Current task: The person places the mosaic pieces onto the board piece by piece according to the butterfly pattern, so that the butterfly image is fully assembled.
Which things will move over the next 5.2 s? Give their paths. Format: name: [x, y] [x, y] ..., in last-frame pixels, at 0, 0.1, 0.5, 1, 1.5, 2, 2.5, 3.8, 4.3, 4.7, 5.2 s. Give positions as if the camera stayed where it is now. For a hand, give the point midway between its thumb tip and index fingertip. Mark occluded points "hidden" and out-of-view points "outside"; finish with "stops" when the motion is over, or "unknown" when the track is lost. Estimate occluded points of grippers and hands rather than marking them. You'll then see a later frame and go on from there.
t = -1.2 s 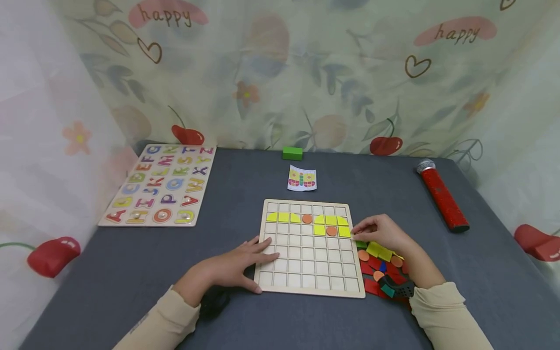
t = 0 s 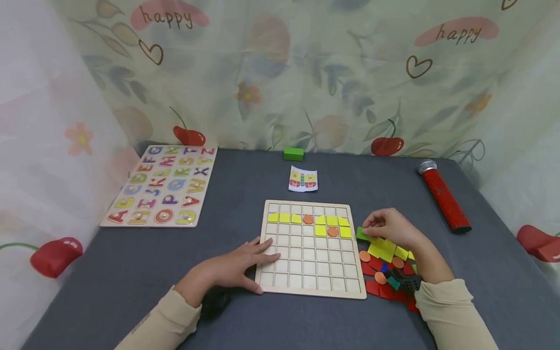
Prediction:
green square tile: [363, 233] [355, 231] [316, 228] [308, 229] stops
yellow square tile: hidden hidden hidden hidden hidden hidden hidden [366, 234] [330, 227] [308, 227] [296, 229]
right hand: [358, 229] [351, 226] [315, 222] [307, 225] [307, 224] [311, 225] [351, 225] [363, 228] [330, 222] [308, 221] [297, 225]

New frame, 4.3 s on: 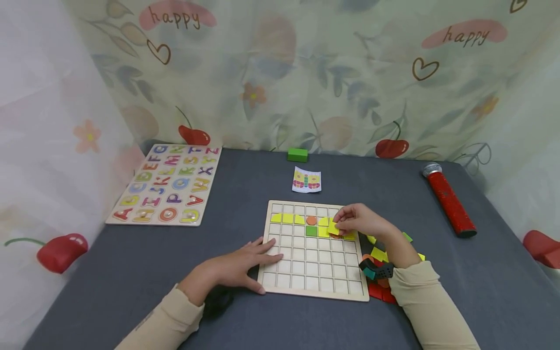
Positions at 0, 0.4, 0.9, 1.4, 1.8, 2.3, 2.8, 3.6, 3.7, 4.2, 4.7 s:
yellow square tile: [333, 228] [311, 228] [299, 230] stops
orange round tile: [367, 258] [367, 258] [367, 258] [367, 258] [367, 258] [367, 258] [368, 259] [350, 244] [341, 238] [301, 227] [288, 229]
right hand: [333, 223] [312, 222] [300, 225] [309, 224] [334, 225] [359, 242] [364, 256] [346, 237] [338, 234] [300, 223] [288, 224]

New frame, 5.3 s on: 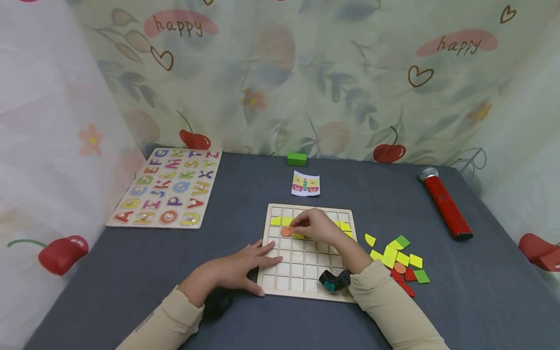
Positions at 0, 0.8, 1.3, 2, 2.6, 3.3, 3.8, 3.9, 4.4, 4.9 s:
yellow square tile: [390, 253] [390, 253] [390, 253] [391, 252] [369, 238] [298, 226] [276, 228] stops
right hand: [291, 228] [348, 236] [382, 243] [387, 251] [366, 233] [298, 221] [277, 223] [276, 224] [276, 227] [298, 228]

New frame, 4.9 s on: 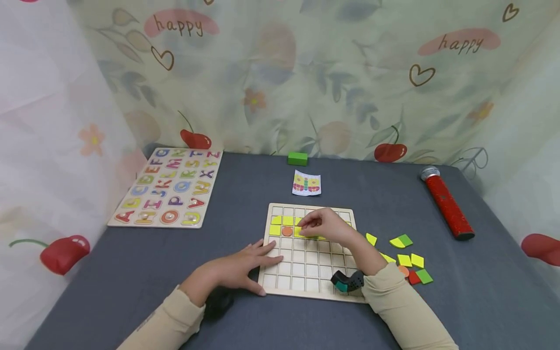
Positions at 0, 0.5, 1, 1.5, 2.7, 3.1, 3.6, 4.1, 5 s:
yellow quarter-circle tile: [371, 239] [371, 238] [372, 238] [366, 237] [327, 235] [348, 241] [348, 247] stops
yellow square tile: [377, 256] [377, 256] [377, 256] [377, 256] hidden hidden hidden [377, 255] [345, 243]
right hand: [299, 228] [344, 231] [363, 235] [363, 233] [325, 229] [343, 234] [345, 243] [368, 249] [342, 237]

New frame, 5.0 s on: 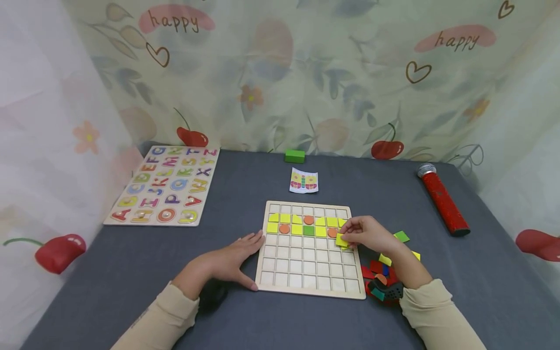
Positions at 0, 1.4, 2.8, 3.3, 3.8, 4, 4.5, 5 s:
yellow square tile: [385, 260] [385, 260] [333, 243] [322, 244] stops
right hand: [339, 234] [375, 247] [331, 236] [320, 239] [365, 225] [385, 225] [395, 232] [396, 236]

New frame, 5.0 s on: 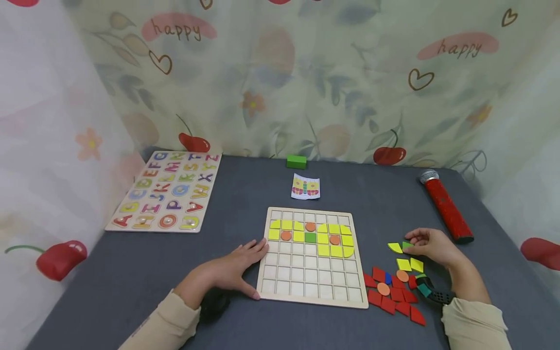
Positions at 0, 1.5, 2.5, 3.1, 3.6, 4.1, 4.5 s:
green square tile: [407, 244] [330, 235] [310, 249] stops
right hand: [398, 243] [329, 230] [314, 243] [358, 242] [390, 238] [394, 245] [402, 261]

